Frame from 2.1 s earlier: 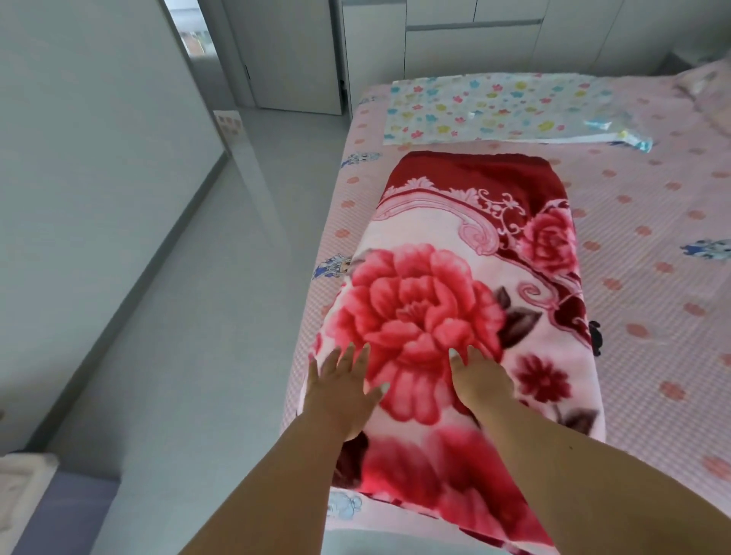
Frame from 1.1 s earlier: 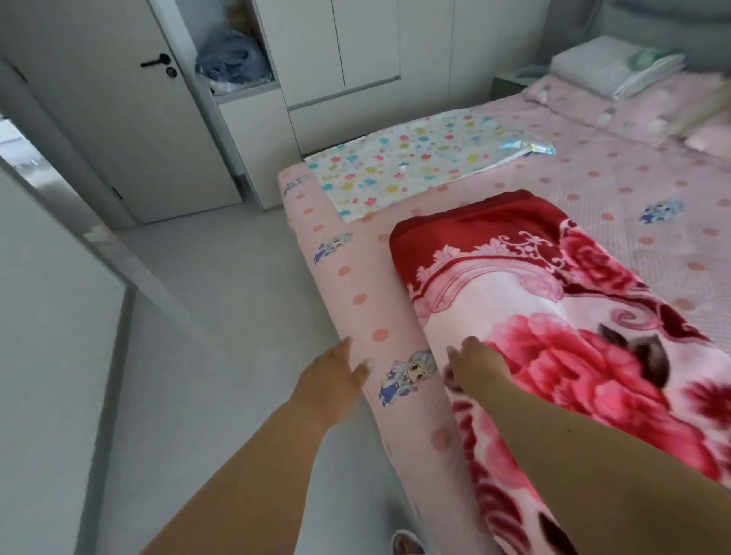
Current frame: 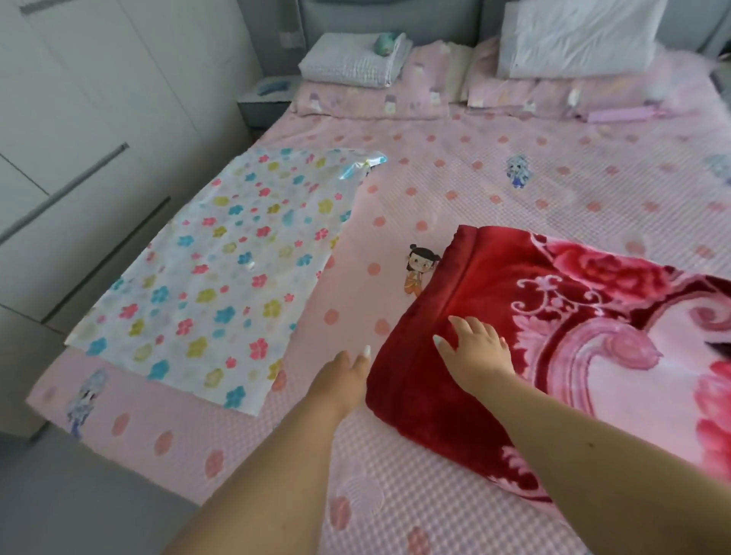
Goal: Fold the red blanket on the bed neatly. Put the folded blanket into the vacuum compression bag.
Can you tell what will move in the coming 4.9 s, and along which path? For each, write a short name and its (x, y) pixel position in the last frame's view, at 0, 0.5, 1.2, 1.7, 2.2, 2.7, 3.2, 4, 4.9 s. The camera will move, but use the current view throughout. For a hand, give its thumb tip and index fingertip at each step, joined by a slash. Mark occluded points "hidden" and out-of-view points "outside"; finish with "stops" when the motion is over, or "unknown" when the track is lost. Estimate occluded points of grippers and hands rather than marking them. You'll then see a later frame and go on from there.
red floral blanket: (583, 349) (583, 349) (505, 362) (318, 311) stops
flower-print vacuum bag: (234, 263) (234, 263) (234, 263) (234, 263) (234, 263) (214, 293) (215, 309) (199, 331) (217, 315)
left hand: (364, 345)/(349, 353) (386, 322)/(403, 354) (381, 340)/(395, 356) (280, 348)/(286, 354) (222, 358)/(216, 343) (181, 400)/(188, 391) (182, 389)/(171, 375) (240, 359)/(226, 343) (285, 360)/(293, 356)
right hand: (439, 334)/(454, 316) (453, 332)/(464, 317) (423, 334)/(423, 322) (313, 336)/(331, 325) (287, 350)/(293, 331) (257, 309)/(268, 299) (238, 351)/(257, 328) (257, 333)/(262, 312) (298, 311)/(303, 322)

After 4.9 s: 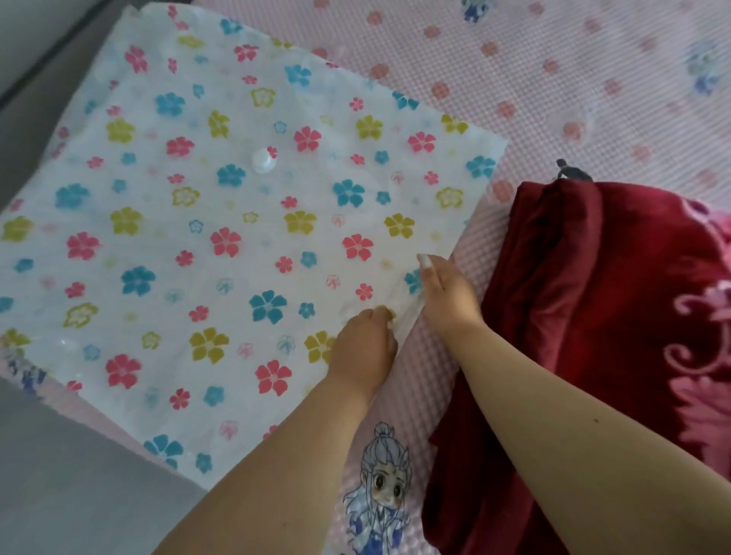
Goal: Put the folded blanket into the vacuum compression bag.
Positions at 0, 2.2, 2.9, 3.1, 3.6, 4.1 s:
red floral blanket: (623, 320) (674, 450) outside outside outside outside
flower-print vacuum bag: (240, 223) (256, 226) (253, 226) (244, 227) (233, 239) (234, 242)
left hand: (387, 328)/(392, 319) (441, 290)/(454, 248) (511, 293)/(516, 268) (503, 281)/(522, 258) (526, 291)/(551, 238) (511, 263)/(530, 201)
right hand: (425, 255)/(417, 271) (538, 383)/(506, 354) outside/(730, 316) outside/(684, 274) (479, 295)/(469, 289) (482, 345)/(463, 284)

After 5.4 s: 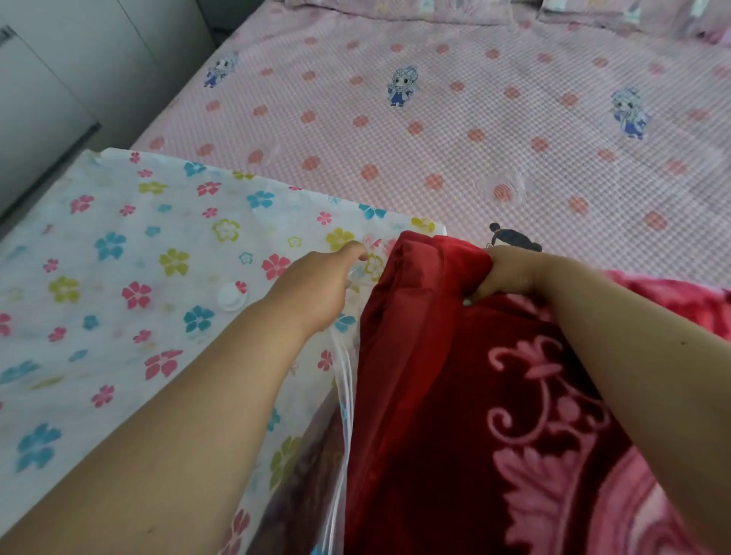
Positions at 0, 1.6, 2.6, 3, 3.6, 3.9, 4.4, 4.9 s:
red floral blanket: (537, 400) (558, 436) (542, 475) (486, 435) (526, 445) (469, 440) (457, 453) (457, 453)
flower-print vacuum bag: (171, 320) (156, 376) (178, 365) (140, 378) (155, 378) (134, 393) (116, 396) (116, 396)
left hand: (327, 280)/(367, 252) (346, 527)/(359, 481) outside outside outside outside outside (365, 302)/(352, 297)
right hand: (459, 312)/(457, 286) (352, 497)/(358, 446) outside outside outside outside (373, 521)/(371, 461) (424, 309)/(440, 249)

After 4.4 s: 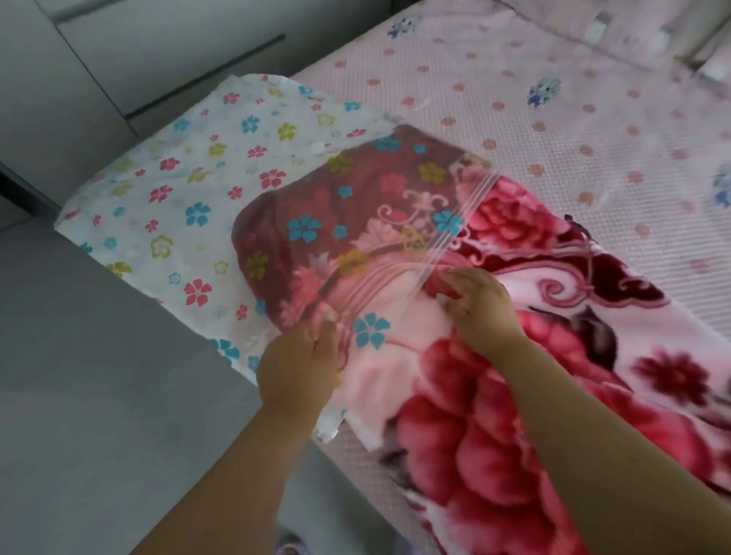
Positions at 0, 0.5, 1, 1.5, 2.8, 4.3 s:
red floral blanket: (480, 338) (480, 338) (477, 305) (481, 303) (480, 308) (446, 310)
flower-print vacuum bag: (274, 217) (274, 217) (323, 179) (328, 179) (335, 172) (302, 214)
left hand: (322, 314)/(326, 346) (482, 189)/(471, 189) (504, 180)/(488, 171) (510, 158)/(497, 164) (556, 149)/(536, 157) (278, 392)/(288, 407)
right hand: (439, 295)/(441, 281) (506, 221)/(531, 193) (483, 227)/(516, 226) (485, 224)/(503, 224) (490, 197)/(504, 197) (351, 426)/(394, 359)

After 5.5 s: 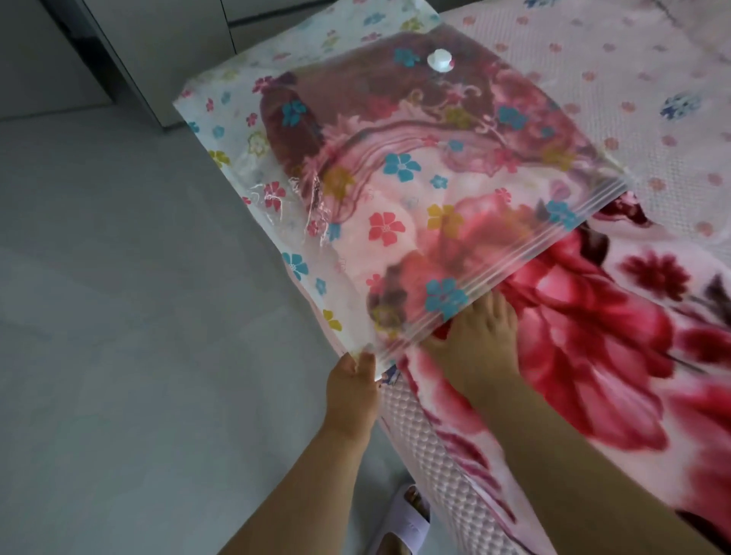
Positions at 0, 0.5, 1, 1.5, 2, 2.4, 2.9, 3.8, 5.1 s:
red floral blanket: (503, 252) (489, 255) (475, 244) (497, 248) (497, 248) (508, 271) (507, 268) (503, 233) (460, 215)
flower-print vacuum bag: (394, 160) (393, 169) (383, 142) (383, 142) (383, 142) (416, 130) (427, 133) (449, 118) (415, 140)
left hand: (367, 345)/(380, 357) (373, 344)/(374, 366) (344, 331)/(339, 351) (561, 236)/(554, 212) (632, 186)/(626, 164) (612, 174)/(617, 170) (637, 184)/(624, 175) (677, 166)/(665, 161) (628, 200)/(606, 172)
right hand: (417, 329)/(435, 313) (434, 306)/(429, 306) (441, 317)/(436, 287) (630, 239)/(654, 218) (619, 236)/(658, 220) (596, 234)/(624, 250) (594, 238)/(616, 241) (615, 180)/(637, 172) (633, 261)/(651, 254)

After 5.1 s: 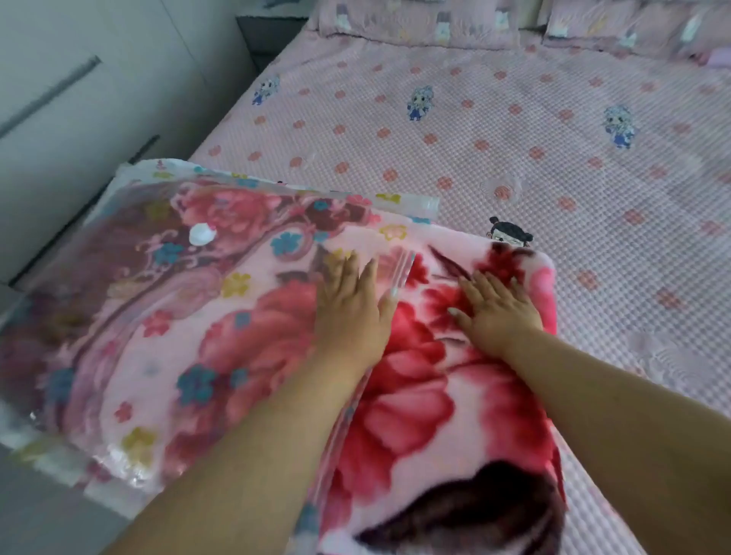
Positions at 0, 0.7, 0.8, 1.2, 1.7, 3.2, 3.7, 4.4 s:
red floral blanket: (303, 349) (303, 349) (303, 349) (303, 349) (304, 351) (305, 363) (304, 344) (278, 358)
flower-print vacuum bag: (194, 320) (194, 320) (194, 320) (213, 326) (220, 330) (217, 337) (213, 344) (203, 345)
left hand: (393, 291)/(368, 261) (307, 524)/(286, 483) outside/(234, 550) outside outside outside outside outside
right hand: (452, 306)/(466, 276) (367, 425)/(390, 372) (339, 513)/(364, 430) outside/(371, 490) (380, 550)/(372, 477) outside/(347, 505) (333, 477)/(335, 467) (352, 475)/(374, 477)

